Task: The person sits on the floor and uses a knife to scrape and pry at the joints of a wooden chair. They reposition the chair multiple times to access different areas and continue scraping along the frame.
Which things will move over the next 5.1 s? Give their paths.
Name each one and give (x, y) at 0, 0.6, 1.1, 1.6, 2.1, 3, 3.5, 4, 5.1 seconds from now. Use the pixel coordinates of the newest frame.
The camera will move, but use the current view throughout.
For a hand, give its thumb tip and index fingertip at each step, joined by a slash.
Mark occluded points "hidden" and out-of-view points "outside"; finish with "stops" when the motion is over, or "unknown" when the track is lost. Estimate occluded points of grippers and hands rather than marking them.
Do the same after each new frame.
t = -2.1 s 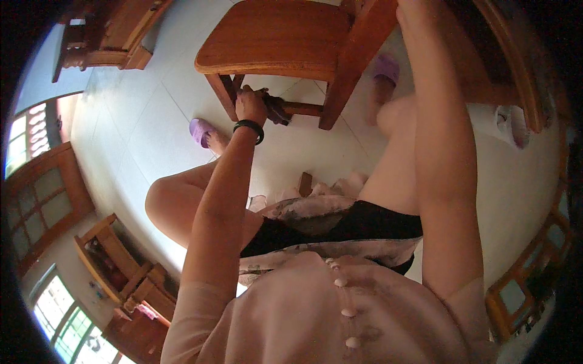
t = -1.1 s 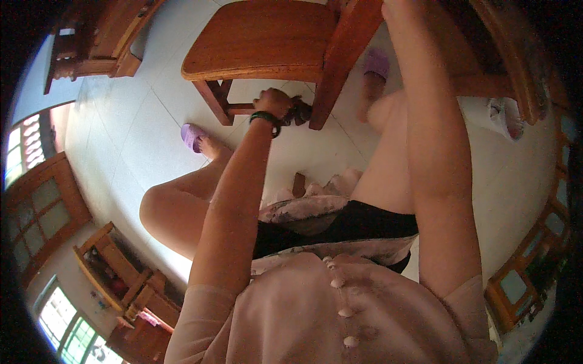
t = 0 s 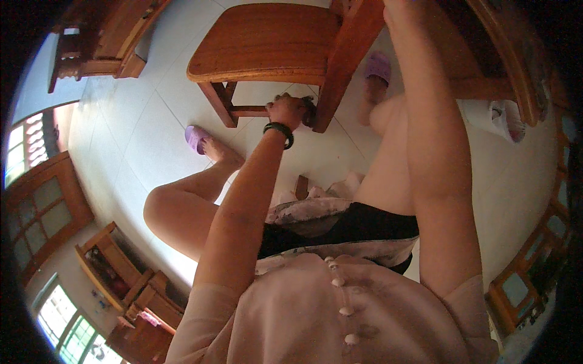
dark brown cleaning rag: (307, 110) (306, 108) (266, 111) (265, 113) (261, 112) (261, 114) (266, 112) (280, 112) (264, 117)
left hand: (299, 106)/(296, 104) (303, 110)/(305, 105) (264, 121)/(263, 106) (258, 124)/(249, 107) (255, 125)/(249, 108) (256, 129)/(250, 110) (265, 132)/(259, 112) (299, 134)/(292, 108) (256, 129)/(251, 111)

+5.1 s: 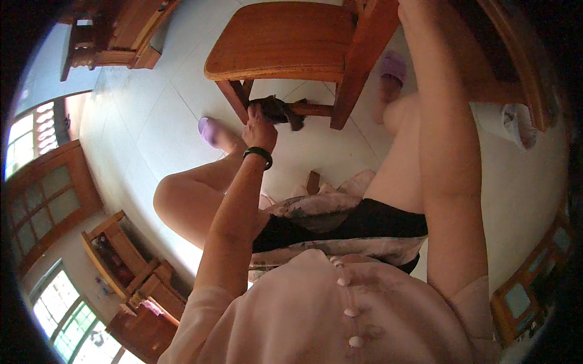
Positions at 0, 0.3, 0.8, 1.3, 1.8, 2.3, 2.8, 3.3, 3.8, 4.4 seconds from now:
dark brown cleaning rag: (278, 111) (305, 108) (286, 110) (272, 110) (305, 115) (310, 122) (311, 122) (271, 123) (276, 104) (275, 108)
left hand: (270, 123)/(266, 104) (318, 125)/(317, 105) (290, 123)/(285, 113) (266, 121)/(258, 108) (310, 132)/(301, 108) (302, 134)/(300, 131) (300, 127)/(299, 126) (245, 117)/(254, 116) (285, 112)/(285, 106) (277, 113)/(279, 106)

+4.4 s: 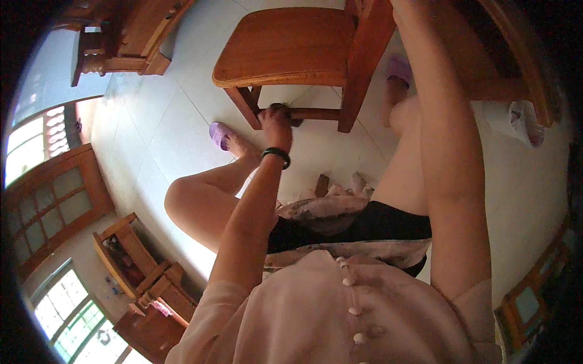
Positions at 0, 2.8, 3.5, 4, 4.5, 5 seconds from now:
small wooden chair: (301, 50) (303, 45) (314, 36) (290, 57) (290, 57) (294, 39)
dark brown cleaning rag: (283, 113) (267, 126) (264, 118) (270, 142) (290, 144) (289, 127)
left hand: (285, 118)/(287, 111) (249, 114)/(257, 100) (254, 74)/(270, 74) (258, 105)/(270, 100) (286, 112)/(298, 102) (291, 93)/(299, 81)
right hand: outside outside outside outside (318, 22)/(326, 2) (284, 72)/(293, 52)

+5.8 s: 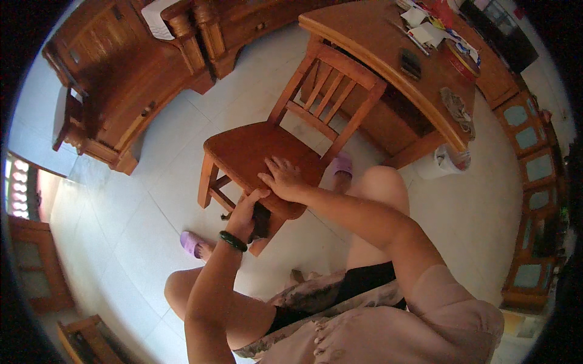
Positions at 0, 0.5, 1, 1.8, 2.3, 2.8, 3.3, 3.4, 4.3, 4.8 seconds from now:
small wooden chair: (276, 149) (276, 144) (274, 141) (276, 161) (279, 163) (273, 152) (267, 145) (268, 141) (282, 148) (277, 156)
dark brown cleaning rag: (261, 221) (270, 211) (253, 225) (252, 235) (255, 227) (239, 223) (236, 194) (238, 199) (241, 205) (232, 208)
left hand: (264, 192)/(266, 179) (277, 177)/(279, 171) (243, 214)/(248, 210) (244, 222)/(250, 221) (255, 215)/(261, 216) (225, 211)/(229, 210) (239, 213)/(238, 197) (241, 216)/(238, 196) (234, 196)/(237, 193) (231, 203)/(233, 198)
right hand: (259, 177)/(268, 159) (272, 163)/(271, 152) (269, 184)/(261, 151) (270, 182)/(261, 152) (271, 181)/(260, 152) (271, 181)/(261, 152) (271, 183)/(261, 152) (271, 183)/(261, 151) (326, 121)/(324, 111) (429, 57)/(428, 48)

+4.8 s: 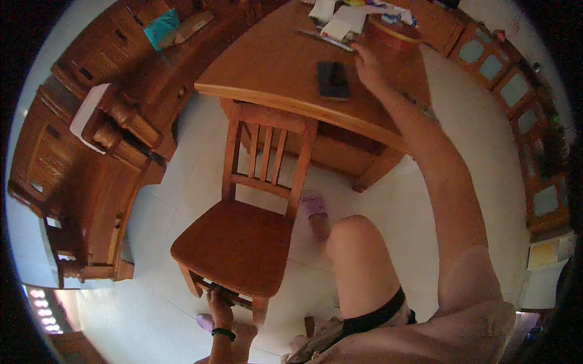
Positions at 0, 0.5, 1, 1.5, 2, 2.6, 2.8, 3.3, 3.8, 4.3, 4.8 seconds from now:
small wooden chair: (241, 232) (241, 240) (239, 240) (231, 289) stops
dark brown cleaning rag: (221, 295) (223, 293) (224, 291) (235, 342) (261, 341) (278, 346) (286, 342) (275, 316) (262, 341) (258, 329) (256, 330)
folding knife: (329, 40) (329, 40) (358, 50) (204, 311) (228, 348) (197, 336) (211, 321) (226, 315) (235, 313) (246, 330) (243, 330)
left hand: (219, 292)/(219, 286) (223, 298)/(217, 288) (221, 292)/(224, 287) (232, 345)/(226, 334) (253, 350)/(260, 347) (214, 348)/(215, 342) (212, 336)/(213, 334) (226, 326)/(224, 321) (233, 329)/(229, 320) (249, 341)/(245, 330) (242, 340)/(241, 327)
right hand: (353, 56)/(349, 45) (345, 48)/(350, 44) (370, 77)/(359, 72) (253, 351)/(232, 324) (270, 355)/(250, 346) (276, 340)/(274, 336) (273, 339)/(274, 335) (270, 336)/(274, 329) (237, 322)/(239, 326) (245, 307)/(243, 310) (240, 310)/(239, 312)

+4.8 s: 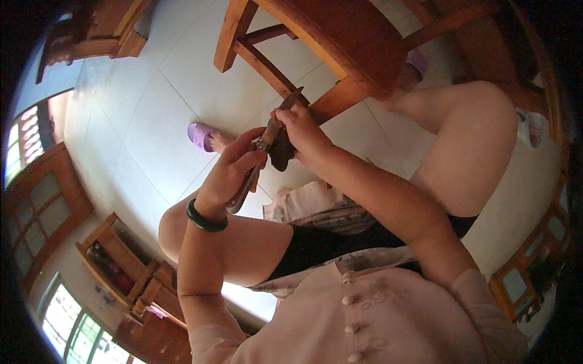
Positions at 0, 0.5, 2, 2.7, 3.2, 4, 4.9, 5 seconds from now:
dark brown cleaning rag: (281, 150) (287, 153) (289, 152) (287, 153) (287, 151) (285, 149) (288, 157) (287, 163)
left hand: (260, 157)/(266, 136) (262, 161)/(276, 133) (267, 160)/(274, 136) (267, 153)/(272, 132) (265, 158)/(272, 134) (260, 159)/(268, 133) (267, 164)/(271, 149) (268, 167)/(271, 155)
right hand: (276, 111)/(273, 113) (279, 112)/(273, 117) (279, 110)/(275, 115) (277, 112)/(272, 118) (276, 111)/(272, 116) (274, 109)/(272, 111) (277, 116)/(274, 121) (273, 125)/(273, 131)

